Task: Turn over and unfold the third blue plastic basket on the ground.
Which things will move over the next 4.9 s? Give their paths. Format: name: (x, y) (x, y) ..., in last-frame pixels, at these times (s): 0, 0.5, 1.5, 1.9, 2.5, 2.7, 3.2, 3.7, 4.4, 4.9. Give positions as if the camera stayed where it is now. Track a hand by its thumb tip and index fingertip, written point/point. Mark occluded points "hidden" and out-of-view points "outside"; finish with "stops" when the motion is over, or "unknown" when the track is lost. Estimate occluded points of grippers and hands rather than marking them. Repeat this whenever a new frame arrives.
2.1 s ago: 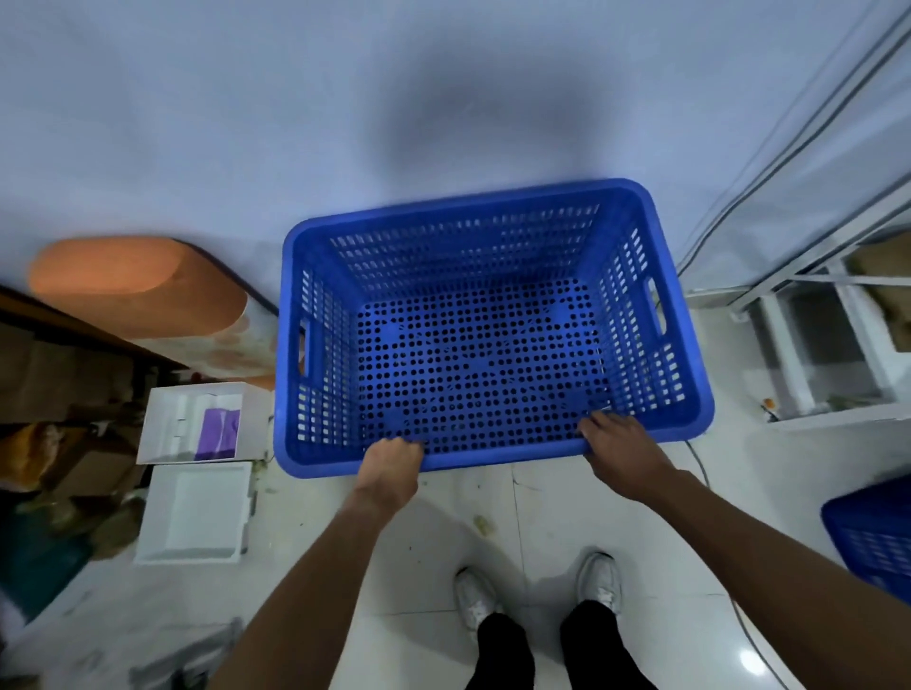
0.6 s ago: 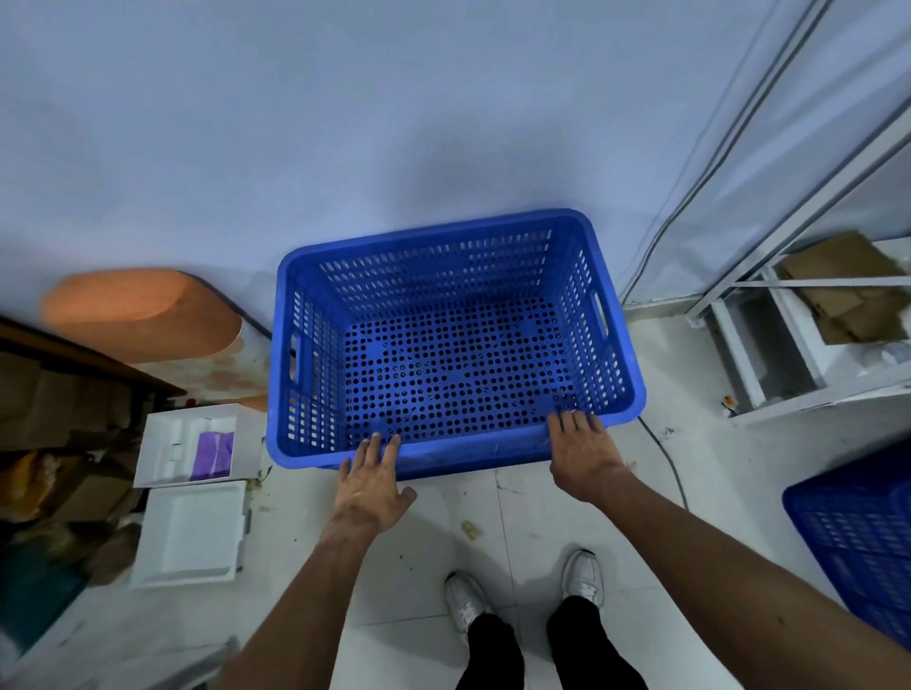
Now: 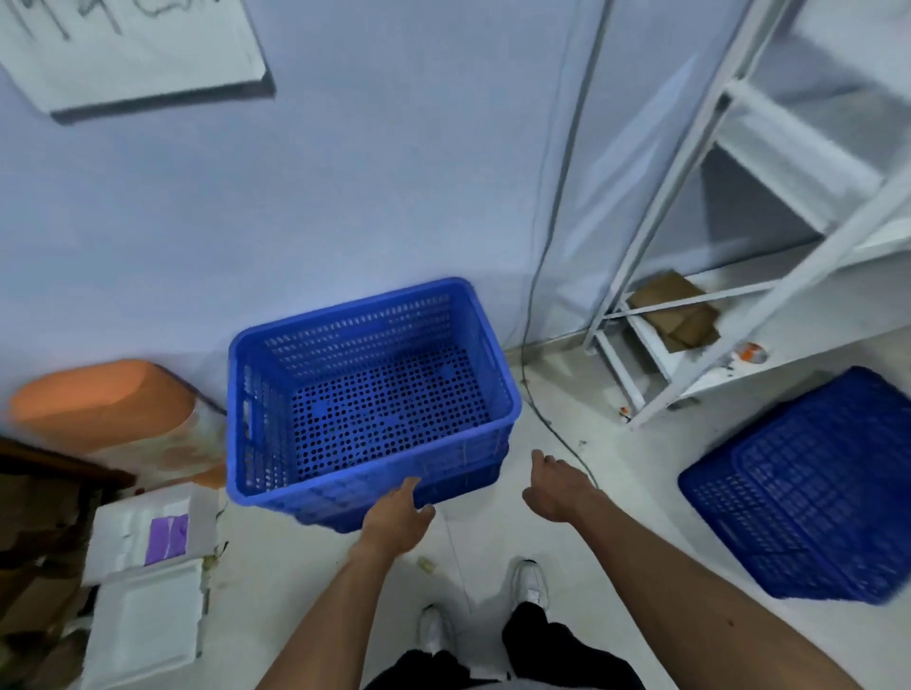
blue plastic basket: (811, 484) (811, 484) (811, 484) (811, 484) (811, 484) (830, 475) (826, 488) (802, 560) (800, 573) (798, 573)
left hand: (432, 503)/(414, 477) (519, 525)/(513, 495) outside/(890, 620) (893, 555)/(874, 539) (776, 474)/(772, 467) (757, 464)/(767, 453) (756, 478)/(760, 460) (758, 535)/(745, 515) (787, 529)/(778, 506) (796, 529)/(792, 501)
right hand: (530, 488)/(539, 462) (606, 574)/(624, 554) outside outside (874, 596)/(880, 607) (876, 596)/(886, 608) (874, 616)/(883, 621) outside outside outside

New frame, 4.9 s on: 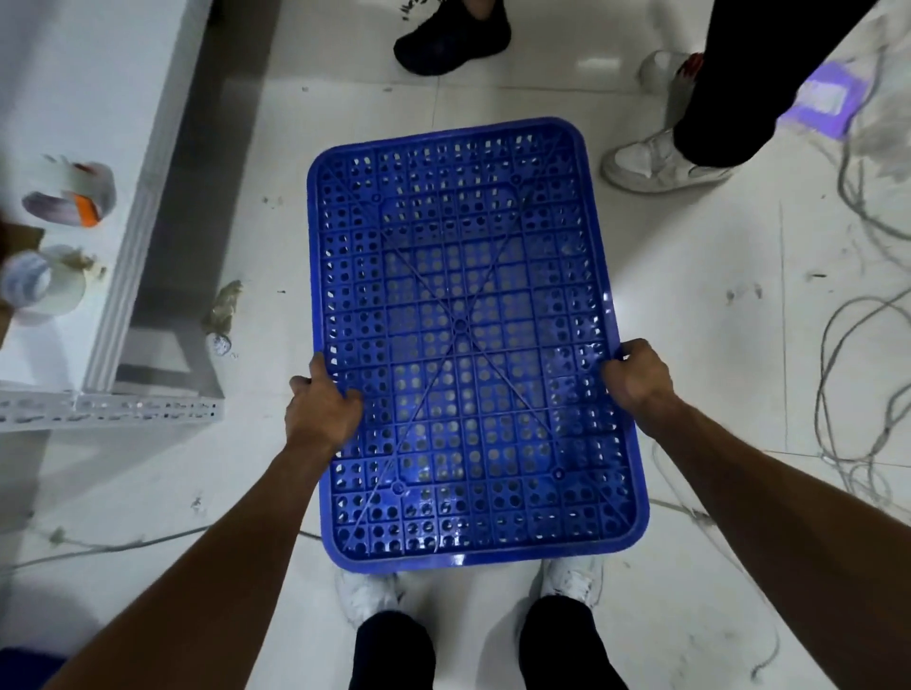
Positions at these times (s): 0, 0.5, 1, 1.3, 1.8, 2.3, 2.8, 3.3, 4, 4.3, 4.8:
blue plastic basket: (470, 343) (508, 337) (436, 338) (389, 323) (365, 334) (410, 340) (454, 338) (419, 323) (358, 373) (367, 390) (403, 378)
left hand: (353, 390)/(320, 353) (423, 380)/(376, 341) (428, 378)/(413, 332) (316, 393)/(275, 340) (193, 391)/(188, 382) (262, 410)/(254, 405) (310, 413)/(310, 393) (436, 337)/(435, 351) (245, 437)/(218, 426) (235, 462)/(211, 456) (279, 474)/(266, 458)
right hand: (608, 362)/(617, 355) (653, 346)/(668, 360) (447, 323)/(459, 367) (348, 361)/(346, 353) (452, 370)/(494, 362) (497, 351)/(513, 369) (559, 347)/(574, 373) (470, 352)/(497, 373) (388, 424)/(409, 398) (473, 393)/(495, 368) (517, 331)/(536, 312)

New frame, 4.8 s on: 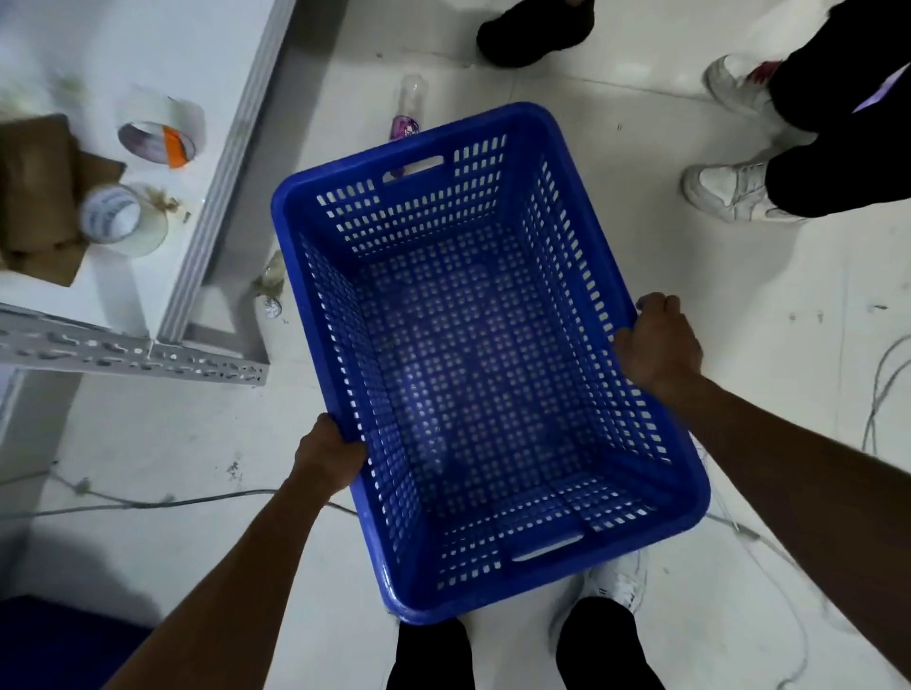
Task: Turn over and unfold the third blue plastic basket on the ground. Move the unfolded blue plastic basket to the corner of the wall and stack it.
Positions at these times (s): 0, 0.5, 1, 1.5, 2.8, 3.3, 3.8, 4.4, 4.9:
blue plastic basket: (480, 363) (477, 358) (509, 418) outside hidden hidden hidden hidden hidden
left hand: (363, 447)/(344, 429) (342, 393)/(321, 387) (329, 456)/(312, 453) outside unknown
right hand: (626, 328)/(643, 311) (615, 305)/(625, 291) (652, 331)/(659, 322) (747, 445)/(780, 430) unknown

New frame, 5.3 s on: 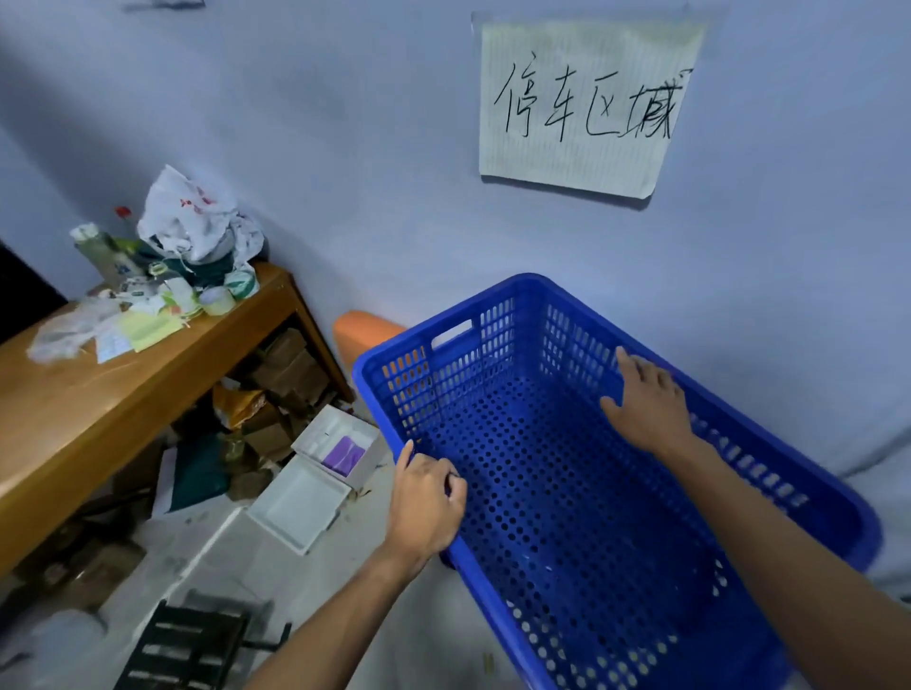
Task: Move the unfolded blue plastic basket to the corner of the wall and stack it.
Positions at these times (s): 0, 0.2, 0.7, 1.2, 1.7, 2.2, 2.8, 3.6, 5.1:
blue plastic basket: (584, 491) (544, 520) (512, 512) (521, 512) (520, 492) (565, 456) (560, 415) (566, 426) (571, 420)
left hand: (450, 471)/(454, 491) (457, 482)/(434, 505) (440, 551)/(446, 492) (404, 471)/(412, 470) (405, 461)/(422, 451) (460, 446)/(473, 443) (460, 435)/(476, 429) (467, 455)/(478, 450) (475, 475)/(483, 441)
right hand: (604, 398)/(623, 350) (562, 436)/(583, 392) (446, 622)/(507, 599) outside/(566, 685) (585, 646)/(603, 637) (697, 570)/(712, 543) (675, 528)/(692, 512) (683, 554)/(699, 531) (621, 534)/(641, 513)

